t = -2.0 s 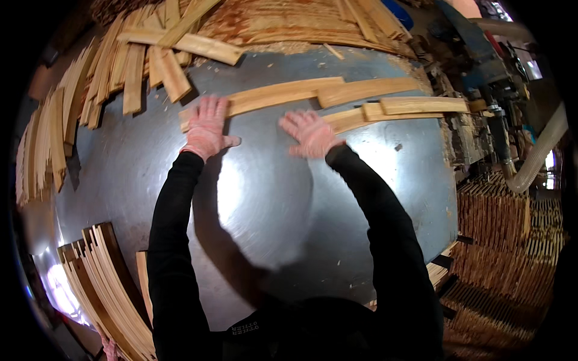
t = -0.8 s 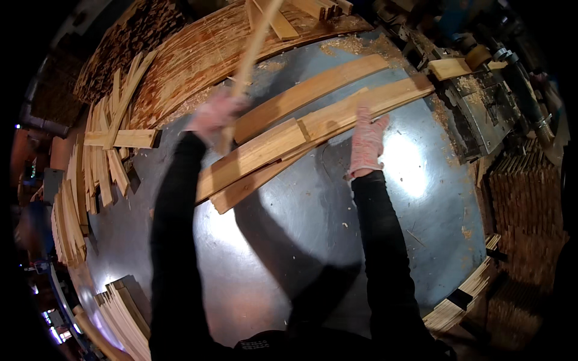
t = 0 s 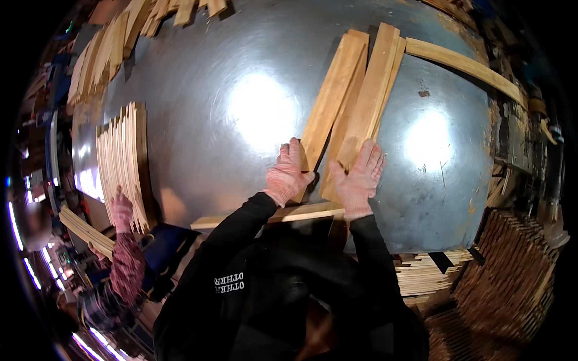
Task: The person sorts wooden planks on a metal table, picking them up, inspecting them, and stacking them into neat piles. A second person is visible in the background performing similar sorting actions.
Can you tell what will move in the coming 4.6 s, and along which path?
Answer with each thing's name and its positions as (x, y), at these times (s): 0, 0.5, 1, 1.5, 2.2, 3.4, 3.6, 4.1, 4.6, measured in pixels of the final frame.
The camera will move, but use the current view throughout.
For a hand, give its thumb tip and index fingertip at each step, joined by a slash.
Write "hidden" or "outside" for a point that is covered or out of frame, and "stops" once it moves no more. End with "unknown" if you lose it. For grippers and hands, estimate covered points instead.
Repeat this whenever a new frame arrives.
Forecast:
light wooden plank: (331, 101) (198, 130) (244, 144) (238, 134) (234, 133) (197, 149) stops
light wooden plank: (275, 214) (277, 180) (253, 147) (262, 155) (245, 151) (202, 149) stops
light wooden plank: (370, 99) (368, 111) (362, 98) (281, 146) (257, 147) (209, 148) stops
reddish wooden plank: (347, 117) (347, 117) (347, 117) (347, 117) (342, 107) (241, 92) (211, 86) (120, 80) (112, 54)
light wooden plank: (383, 104) (327, 168) (327, 168) (327, 168) (327, 168) (327, 168) (327, 168) (346, 150) (363, 137)
left hand: (311, 175)/(289, 138) (207, 195)/(204, 160) (274, 177)/(273, 172) (267, 171)/(269, 167) (246, 170)/(251, 164) (211, 197)/(187, 188) (229, 190)/(237, 183) (136, 118)/(138, 119) (119, 69)/(120, 71)
right hand: (325, 167)/(360, 140) (327, 216)/(334, 185) (361, 147)/(393, 123) (306, 189)/(302, 179) (331, 164)/(350, 142) (234, 171)/(249, 149) (214, 174)/(224, 148) (346, 126)/(381, 109) (358, 166)/(382, 149)

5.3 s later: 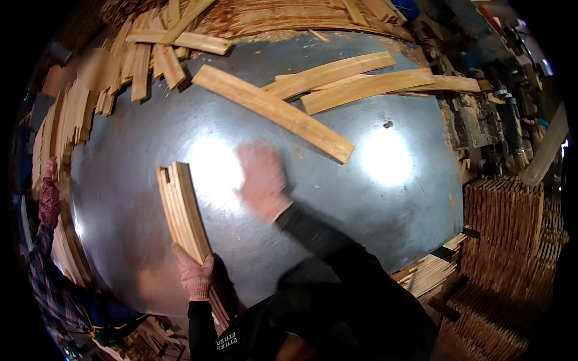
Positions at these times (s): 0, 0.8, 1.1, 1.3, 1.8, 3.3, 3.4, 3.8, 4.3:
light wooden plank: (274, 110) (274, 110) (274, 110) (274, 110) (337, 203) hidden hidden hidden hidden
light wooden plank: (330, 72) (351, 90) (314, 154) (263, 208) (253, 222) (156, 253) (134, 239) (138, 246) hidden
light wooden plank: (368, 88) (395, 97) (373, 138) (372, 177) (261, 220) (168, 255) (141, 240) (151, 255) hidden
knotty wooden plank: hidden hidden (317, 158) (317, 158) (317, 158) (259, 194) (260, 191) (234, 212) (234, 191)
reddish wooden plank: hidden hidden hidden hidden hidden (290, 143) (290, 143) (265, 143) (231, 200)
left hand: (208, 255)/(172, 243) (329, 141)/(313, 121) (319, 217)/(300, 202) (270, 243)/(275, 231) (278, 249)/(282, 243) (183, 270)/(179, 264) (167, 271)/(158, 270) (251, 249)/(255, 241) (255, 223)/(255, 218)
right hand: (229, 189)/(241, 156) (354, 133)/(372, 126) (353, 190)/(368, 170) (348, 214)/(347, 198) (314, 232)/(343, 205) (268, 228)/(281, 196) (271, 233)/(281, 202) (266, 205)/(271, 179) (274, 159)/(273, 131)

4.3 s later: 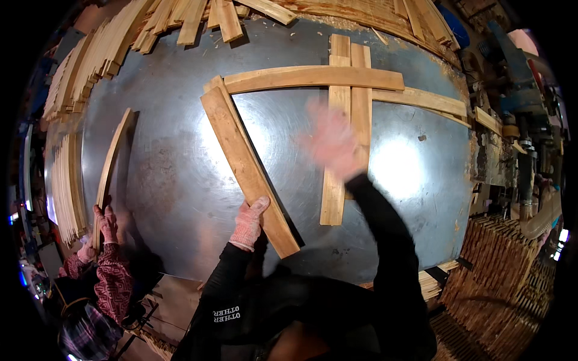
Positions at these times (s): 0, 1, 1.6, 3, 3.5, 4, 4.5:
knotty wooden plank: (251, 158) (235, 192) (234, 187) (190, 190) (190, 190) (190, 190) hidden
reddish wooden plank: (246, 167) (230, 187) (241, 192) (195, 189) (195, 189) (195, 189) hidden
knotty wooden plank: (337, 131) (337, 131) (238, 180) (201, 186) (201, 186) (201, 186) hidden
tan wooden plank: (314, 77) (336, 153) (293, 103) (258, 192) (270, 177) (123, 156) (151, 143)
reddish wooden plank: (361, 108) (361, 108) (361, 108) (316, 187) (280, 172) (131, 156) (163, 144)
light wooden plank: hidden hidden hidden (388, 87) (388, 87) (388, 87) (380, 73)
left hand: (265, 196)/(264, 192) (248, 216)/(244, 210) (255, 225)/(246, 213) (276, 229)/(272, 219) (285, 228)/(264, 208) (150, 219)/(137, 209) (313, 81)/(299, 53)
right hand: (304, 135)/(309, 107) (310, 188)/(314, 173) (315, 175)/(344, 153) (306, 212)/(304, 201) (275, 206)/(286, 201) (342, 169)/(347, 159) (410, 123)/(422, 132)

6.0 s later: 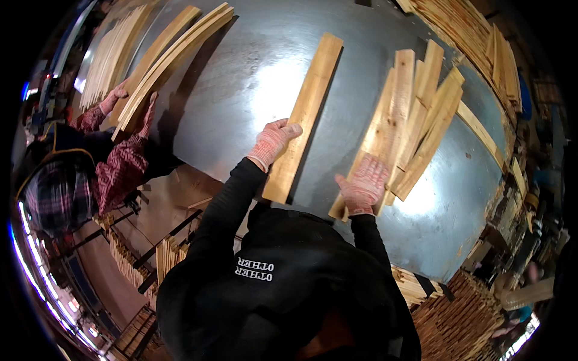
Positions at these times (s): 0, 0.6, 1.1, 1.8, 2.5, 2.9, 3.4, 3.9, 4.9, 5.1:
light wooden plank: (305, 117) (220, 100) (220, 100) (220, 100) (220, 100) (220, 100) (220, 100) (220, 100) hidden hidden
knotty wooden plank: (372, 144) (356, 144) (353, 139) (348, 133) (351, 127) (359, 117) (354, 121) (349, 112) (292, 107) (298, 107)
reddish knotty wooden plank: (398, 113) (398, 113) (398, 113) (339, 124) (339, 123) (349, 113) (341, 121) (340, 106) (295, 107) (292, 104)
yellowish wooden plank: hidden hidden (407, 123) (412, 123) (387, 128) (258, 85) (228, 79) (228, 79) (228, 79) hidden
pale knotty wooden plank: hidden (428, 117) (428, 117) (428, 117) (428, 117) (428, 117) (428, 117) (413, 96) (295, 109) (287, 98)
tan wooden plank: (432, 143) (432, 143) (432, 143) (432, 143) (432, 143) (432, 143) (420, 111) (395, 92) (355, 125) (334, 99)
left hand: (300, 127)/(296, 126) (325, 171)/(332, 180) (340, 176)/(337, 174) (335, 165)/(328, 161) (331, 167)/(323, 158) (330, 176)/(333, 163) (334, 172)/(326, 162) (325, 156)/(313, 147) (278, 146)/(278, 135) (263, 137)/(274, 144)
right hand: (337, 176)/(370, 156) (352, 171)/(375, 160) (364, 160)/(389, 148) (387, 162)/(414, 156) (382, 158)/(381, 147) (260, 110)/(257, 106) (390, 113)/(422, 111) (380, 127)/(410, 128) (335, 148)/(338, 138) (305, 134)/(309, 126)

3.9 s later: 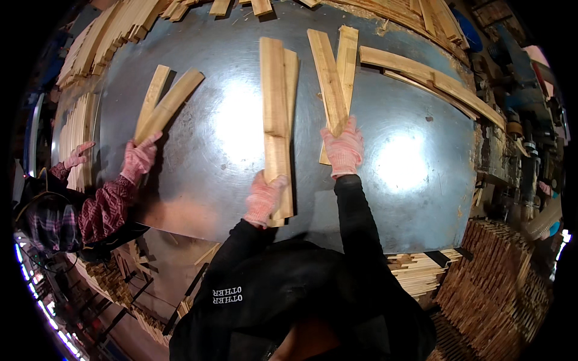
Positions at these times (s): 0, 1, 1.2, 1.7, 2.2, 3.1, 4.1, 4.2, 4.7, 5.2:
knotty wooden plank: (287, 131) (232, 150) (239, 146) (194, 131) (178, 126) hidden hidden hidden hidden hidden
reddish knotty wooden plank: (275, 129) (232, 150) (232, 146) (188, 131) (173, 125) hidden hidden hidden hidden hidden
pale knotty wooden plank: (344, 86) (235, 151) (226, 142) (185, 131) (168, 119) hidden hidden hidden hidden hidden
tan wooden plank: (330, 88) (304, 137) (274, 122) (239, 111) (125, 102) hidden hidden hidden hidden hidden
tan wooden plank: hidden hidden hidden hidden hidden hidden (294, 114) (299, 128) (266, 142) (248, 173)
reddish wooden plank: hidden hidden hidden hidden hidden hidden hidden (293, 86) (278, 96) (257, 114)
light wooden plank: hidden hidden hidden hidden hidden hidden (323, 104) (333, 119) (348, 131) (334, 108)
left hand: (281, 181)/(269, 176) (233, 190)/(233, 178) (220, 186)/(233, 187) (211, 192)/(181, 179) (149, 176)/(150, 172) (375, 24)/(367, 14) (306, 148)/(293, 150) (312, 141)/(295, 147) (286, 172)/(255, 153) (249, 192)/(262, 180)
right hand: (323, 131)/(355, 118) (288, 170)/(289, 158) (257, 167)/(257, 158) (221, 145)/(227, 134) (218, 113)/(230, 90) (439, 103)/(441, 115) (308, 155)/(336, 120) (315, 161)/(348, 126) (341, 175)/(360, 150) (348, 172)/(349, 154)

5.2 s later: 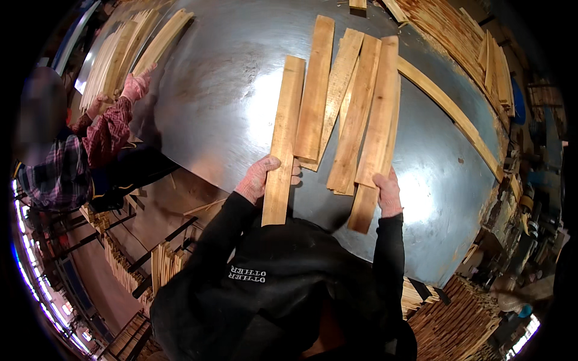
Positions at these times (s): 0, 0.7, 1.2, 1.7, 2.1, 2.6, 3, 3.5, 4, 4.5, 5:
tan wooden plank: (284, 140) (264, 128) (252, 93) (246, 88) (242, 86) (241, 93) stops
reddish wooden plank: (314, 88) (266, 72) (261, 76) (256, 74) (253, 72) (254, 78) stops
light wooden plank: (382, 113) (296, 96) (263, 97) (259, 96) (256, 94) (261, 96) stops
reddish wooden plank: (356, 113) (356, 113) (356, 113) (266, 99) (263, 97) (267, 101) stops
pale wooden plank: (336, 90) (336, 90) (336, 90) (334, 89) (340, 83) (302, 105) (205, 76) (220, 78) stops
tan wooden plank: hidden (348, 102) (348, 102) (348, 102) (348, 102) (312, 99) (269, 103) (287, 92) stops
tan wooden plank: hidden hidden hidden hidden hidden (401, 59) (401, 59) (417, 63) (416, 98) (386, 53) (396, 114)
tan wooden plank: hidden hidden hidden hidden hidden hidden hidden hidden (377, 69) (386, 77) (390, 112)
pale knotty wooden plank: hidden hidden hidden hidden hidden hidden hidden (504, 143) (504, 143) (441, 163) (445, 116)
left hand: (280, 157)/(295, 152) (272, 116)/(278, 108) (254, 128)/(229, 108) (257, 129)/(225, 105) (256, 135)/(227, 104) (299, 161)/(295, 132) (195, 128)/(191, 121) (253, 147)/(234, 110) (345, 148)/(354, 118) (347, 75)/(357, 46) (360, 145)/(363, 148)
right hand: (376, 175)/(380, 160) (281, 115)/(300, 100) (268, 138)/(288, 121) (286, 131)/(313, 114) (291, 143)/(319, 126) (299, 150)/(305, 136) (251, 152)/(274, 138) (401, 77)/(412, 57) (407, 114)/(415, 85) (437, 159)/(439, 142) (435, 115)/(426, 110)

